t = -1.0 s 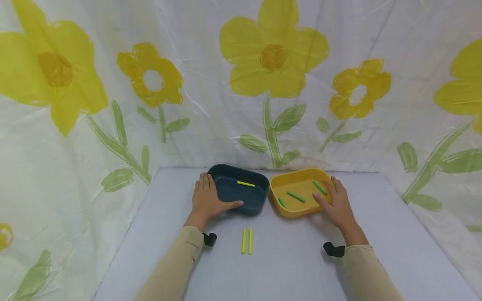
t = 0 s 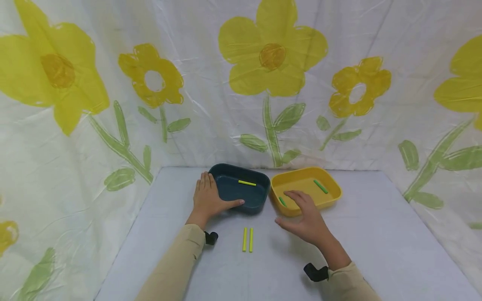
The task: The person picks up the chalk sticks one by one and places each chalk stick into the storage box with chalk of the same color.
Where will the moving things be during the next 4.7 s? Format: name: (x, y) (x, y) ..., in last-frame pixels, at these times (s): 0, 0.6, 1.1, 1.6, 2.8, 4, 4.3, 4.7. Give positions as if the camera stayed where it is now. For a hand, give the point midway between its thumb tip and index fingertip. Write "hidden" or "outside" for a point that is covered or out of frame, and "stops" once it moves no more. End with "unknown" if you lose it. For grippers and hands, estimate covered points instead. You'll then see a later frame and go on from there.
right hand: (276, 207) (251, 232) (248, 238) (248, 240) stops

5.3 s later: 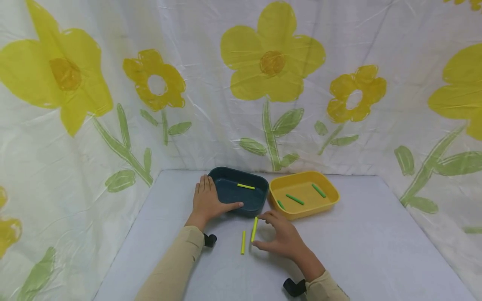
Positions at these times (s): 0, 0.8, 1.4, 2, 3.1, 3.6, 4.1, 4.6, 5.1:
yellow chalk stick: (255, 229) (256, 208) (258, 198) (233, 196) stops
right hand: (251, 231) (253, 210) (255, 200) (254, 203) (243, 231) (241, 238) (239, 242) stops

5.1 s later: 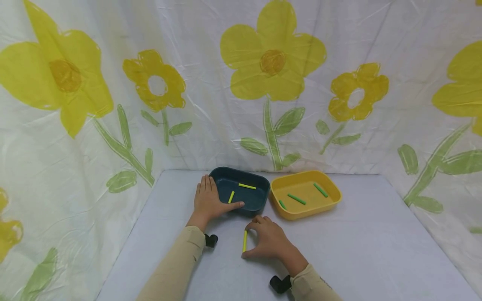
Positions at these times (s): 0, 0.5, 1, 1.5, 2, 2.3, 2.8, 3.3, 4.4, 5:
yellow chalk stick: (245, 241) (245, 242) (246, 240) (247, 229) (252, 214) (255, 210) (258, 203) stops
right hand: (240, 244) (240, 244) (241, 242) (242, 230) (247, 217) (251, 212) (254, 205) stops

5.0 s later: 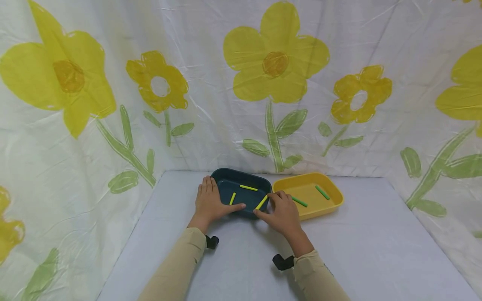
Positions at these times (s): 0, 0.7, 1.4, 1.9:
yellow chalk stick: (261, 202) (262, 202) (236, 197) (236, 197)

